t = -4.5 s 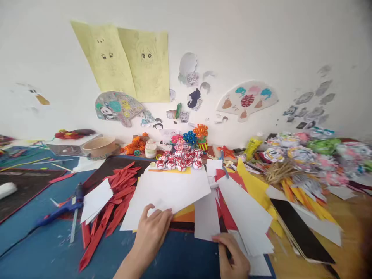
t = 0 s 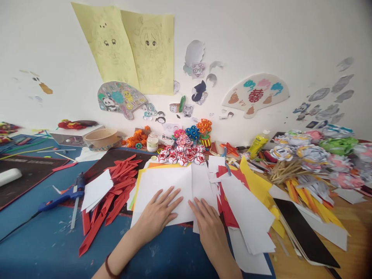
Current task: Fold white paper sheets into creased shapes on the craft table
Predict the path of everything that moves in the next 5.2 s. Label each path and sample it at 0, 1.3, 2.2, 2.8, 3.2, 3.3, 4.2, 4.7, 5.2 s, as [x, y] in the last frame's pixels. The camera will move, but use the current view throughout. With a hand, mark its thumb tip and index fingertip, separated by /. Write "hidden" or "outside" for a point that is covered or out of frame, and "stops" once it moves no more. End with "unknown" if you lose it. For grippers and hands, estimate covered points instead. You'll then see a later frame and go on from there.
left hand: [176, 213]/[185, 198] [175, 214]/[183, 199] [153, 239]/[155, 213] [159, 237]/[160, 211] [166, 234]/[168, 208] [164, 232]/[166, 207] [132, 228]/[128, 207] [158, 233]/[161, 210] [157, 233]/[160, 209]
right hand: [203, 217]/[190, 202] [190, 216]/[179, 202] [188, 217]/[179, 202] [188, 217]/[180, 201] [188, 217]/[180, 202] [188, 217]/[180, 202] [186, 218]/[179, 202] [187, 218]/[179, 202] [194, 216]/[184, 202]

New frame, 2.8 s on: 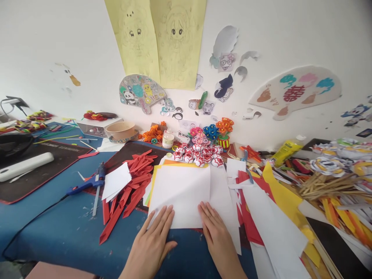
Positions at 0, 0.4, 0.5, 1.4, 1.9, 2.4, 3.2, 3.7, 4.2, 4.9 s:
left hand: [176, 240]/[178, 213] [183, 238]/[186, 211] [181, 235]/[184, 209] [149, 226]/[147, 204] [175, 236]/[179, 212] [174, 235]/[178, 211] [184, 227]/[191, 206] stops
right hand: [206, 223]/[198, 205] [206, 223]/[198, 205] [206, 223]/[198, 205] [204, 224]/[197, 206] [205, 223]/[197, 206] [213, 223]/[202, 206] [217, 226]/[203, 206] stops

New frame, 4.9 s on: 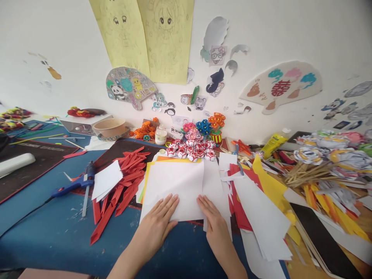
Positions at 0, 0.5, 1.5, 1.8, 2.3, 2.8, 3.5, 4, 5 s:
left hand: [176, 220]/[182, 200] [176, 218]/[182, 199] [161, 218]/[165, 198] [157, 217]/[161, 198] [139, 216]/[144, 198] [184, 220]/[190, 202] [163, 219]/[169, 200] [163, 218]/[168, 200] [159, 209]/[158, 197]
right hand: [210, 218]/[196, 198] [211, 220]/[196, 199] [211, 222]/[196, 199] [210, 222]/[195, 199] [209, 221]/[195, 200] [210, 222]/[195, 201] [210, 219]/[195, 200] [181, 205]/[194, 198] [182, 205]/[191, 194]

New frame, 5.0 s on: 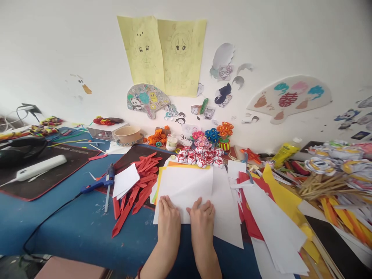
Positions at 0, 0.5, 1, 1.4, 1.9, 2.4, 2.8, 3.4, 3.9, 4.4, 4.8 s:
white paper sheet: [191, 196] [195, 195] [195, 194] [196, 196] [196, 196] [200, 196] [206, 195] [207, 195] [203, 195] [193, 200] [193, 201]
left hand: [172, 210]/[171, 199] [184, 194]/[184, 186] [190, 185]/[191, 174] [195, 182]/[192, 162] [199, 181]/[199, 160] [208, 173]/[210, 155] [212, 167]/[212, 148] [213, 164]/[212, 147] [205, 173]/[202, 154] [178, 189]/[176, 171] [156, 201]/[158, 184]
right hand: [193, 208]/[201, 199] [202, 210]/[203, 199] [195, 208]/[202, 198] [194, 209]/[202, 198] [193, 209]/[202, 198] [192, 208]/[202, 198] [192, 208]/[202, 198] [193, 208]/[202, 197] [192, 209]/[202, 198] [197, 207]/[202, 203] [204, 206]/[203, 204]

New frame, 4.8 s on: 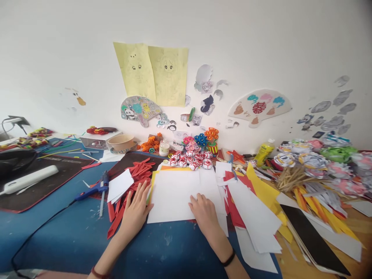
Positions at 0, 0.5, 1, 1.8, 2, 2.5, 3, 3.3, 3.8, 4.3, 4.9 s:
white paper sheet: [183, 198] [183, 196] [184, 196] [184, 208] [183, 207] [188, 208] [186, 203] [192, 197] [192, 193] [184, 203] [183, 193]
left hand: [149, 202]/[151, 186] [157, 196]/[158, 193] [166, 196]/[165, 199] [155, 200]/[150, 208] [153, 205]/[145, 215] [153, 211]/[145, 220] [143, 202]/[143, 207] [148, 205]/[149, 206] [157, 212]/[157, 195] [159, 218]/[174, 212] [160, 200]/[159, 206]
right hand: [193, 202]/[192, 201] [195, 202]/[191, 197] [179, 200]/[176, 189] [184, 184]/[182, 187] [196, 176]/[192, 180] [207, 174]/[204, 177] [212, 182]/[207, 172] [223, 174]/[221, 160] [205, 218]/[189, 207] [197, 228]/[183, 218] [202, 200]/[206, 208]

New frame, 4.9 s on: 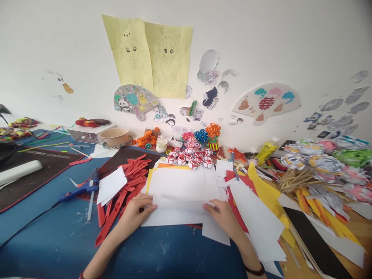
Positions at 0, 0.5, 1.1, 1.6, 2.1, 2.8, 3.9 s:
white paper sheet: [182, 198] [180, 189] [180, 184] [178, 185] [178, 185] stops
left hand: [157, 204]/[155, 210] [158, 195]/[161, 187] [169, 205]/[184, 195] [175, 207]/[184, 195] [173, 210]/[183, 198] stops
right hand: [203, 204]/[207, 212] [202, 188]/[209, 199] [205, 186]/[206, 178] [186, 212]/[185, 195] [186, 212]/[184, 197] [186, 212]/[185, 196] [204, 216]/[201, 202]

